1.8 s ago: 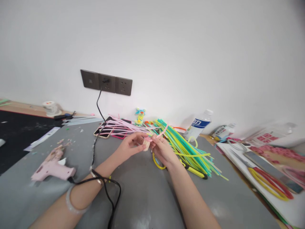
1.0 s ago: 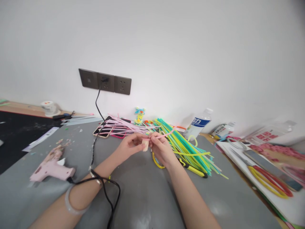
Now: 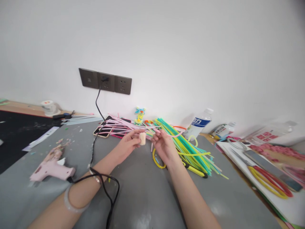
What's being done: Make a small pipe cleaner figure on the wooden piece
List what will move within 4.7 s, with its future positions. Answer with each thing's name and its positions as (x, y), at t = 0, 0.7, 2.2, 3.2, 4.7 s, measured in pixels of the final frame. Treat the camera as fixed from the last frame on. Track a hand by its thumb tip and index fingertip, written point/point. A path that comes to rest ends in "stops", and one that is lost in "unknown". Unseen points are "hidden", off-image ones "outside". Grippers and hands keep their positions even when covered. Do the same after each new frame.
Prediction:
pink pipe cleaner with coiled end: (169, 136) (173, 138) (180, 139) (166, 135) (160, 133)
right hand: (161, 130)/(160, 134) (149, 135)/(151, 137) (153, 132)/(154, 135) (157, 135)/(154, 134) (149, 136)/(147, 138)

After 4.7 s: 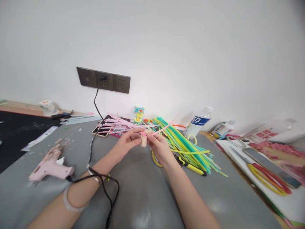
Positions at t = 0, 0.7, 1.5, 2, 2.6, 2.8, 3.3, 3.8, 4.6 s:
left hand: (143, 140)/(144, 130) (143, 139)/(146, 135) (143, 140)/(147, 135) (145, 143)/(146, 136) (140, 140)/(141, 133) (140, 140)/(142, 134) stops
right hand: (148, 135)/(146, 137) (151, 133)/(151, 138) (145, 137)/(149, 140) (144, 137)/(148, 140) (145, 136)/(145, 139) (146, 136)/(146, 138) (143, 137)/(145, 139) stops

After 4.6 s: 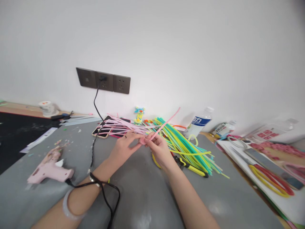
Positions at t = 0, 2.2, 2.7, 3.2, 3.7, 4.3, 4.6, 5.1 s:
pink hot glue gun: (49, 169) (146, 123) (160, 131) (159, 131) (155, 133) stops
small beige wooden piece: hidden hidden (138, 137) (134, 131) (132, 129) stops
pink pipe cleaner with coiled end: (160, 129) hidden hidden (148, 145) stops
right hand: (145, 139)/(148, 140) (144, 133)/(138, 128) (164, 133)/(153, 141) (164, 132)/(151, 137) (159, 135)/(149, 144) stops

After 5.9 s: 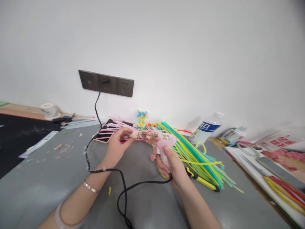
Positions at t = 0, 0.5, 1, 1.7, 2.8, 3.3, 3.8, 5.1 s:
pink hot glue gun: (161, 141) (160, 143) (161, 142) (160, 142) (162, 141) (162, 142) (163, 142) (91, 148)
small beige wooden piece: (134, 135) (134, 134) (134, 134) (133, 134) (134, 134) (134, 134) (134, 133) (140, 139)
left hand: (133, 137)/(132, 134) (134, 136)/(132, 134) (134, 136)/(132, 134) (134, 137)/(132, 133) (133, 137)/(132, 134) (133, 137)/(132, 133) (133, 136)/(131, 133) (140, 143)/(137, 141)
right hand: (163, 145)/(154, 154) (162, 147)/(152, 157) (163, 146)/(155, 157) (163, 147)/(155, 158) (164, 146)/(155, 157) (164, 147)/(155, 157) (164, 147)/(152, 152) (94, 170)/(103, 140)

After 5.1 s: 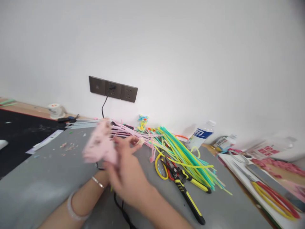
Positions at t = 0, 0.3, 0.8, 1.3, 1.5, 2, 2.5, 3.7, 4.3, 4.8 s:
pink hot glue gun: (101, 145) (27, 164) (46, 170) (46, 173) stops
small beige wooden piece: (141, 141) (143, 144) (145, 145) (141, 141) (142, 142) (144, 144) (146, 146) stops
pink pipe cleaner with coiled end: (152, 151) (152, 151) (152, 151) (153, 150) (153, 149) (170, 126) (163, 130) (160, 129) (152, 134) (155, 135)
left hand: (142, 144)/(138, 142) (144, 147)/(143, 144) (147, 149)/(145, 146) (143, 145)/(141, 141) (144, 146)/(141, 142) (145, 148)/(143, 143) (147, 151)/(145, 147) stops
right hand: (105, 163)/(112, 138) (36, 180)/(54, 144) (38, 192)/(44, 164) (152, 154)/(155, 160) (150, 157)/(152, 162) (161, 144)/(161, 148) (159, 144)/(160, 151) (153, 146)/(155, 153) (157, 144)/(158, 145) (152, 148)/(150, 146)

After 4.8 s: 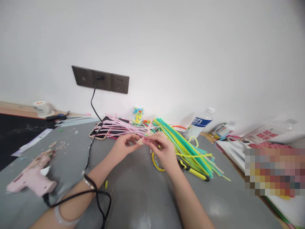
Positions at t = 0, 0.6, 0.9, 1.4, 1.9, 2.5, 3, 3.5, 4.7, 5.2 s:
small beige wooden piece: (140, 141) (141, 142) (141, 143) (140, 142) (135, 139) (135, 147) (130, 146) (134, 148) hidden (134, 148)
pink pipe cleaner with coiled end: (149, 128) (153, 123) (150, 125) (152, 126) (151, 126) (163, 140) (158, 147) (151, 172) (152, 177) (152, 176)
left hand: (141, 145)/(141, 142) (140, 145)/(141, 142) (142, 145)/(142, 144) (141, 144)/(141, 141) (134, 141)/(136, 138) (128, 144)/(137, 147) (124, 145)/(139, 141) (134, 147)/(137, 144) (135, 149)/(141, 150) (135, 147)/(137, 141)
right hand: (146, 142)/(144, 140) (146, 143)/(143, 140) (147, 144)/(143, 140) (150, 141)/(146, 137) (155, 134)/(153, 136) (149, 137)/(146, 140) (148, 147)/(142, 148) (146, 156)/(140, 159) (139, 150)/(138, 149) (138, 149)/(136, 144)

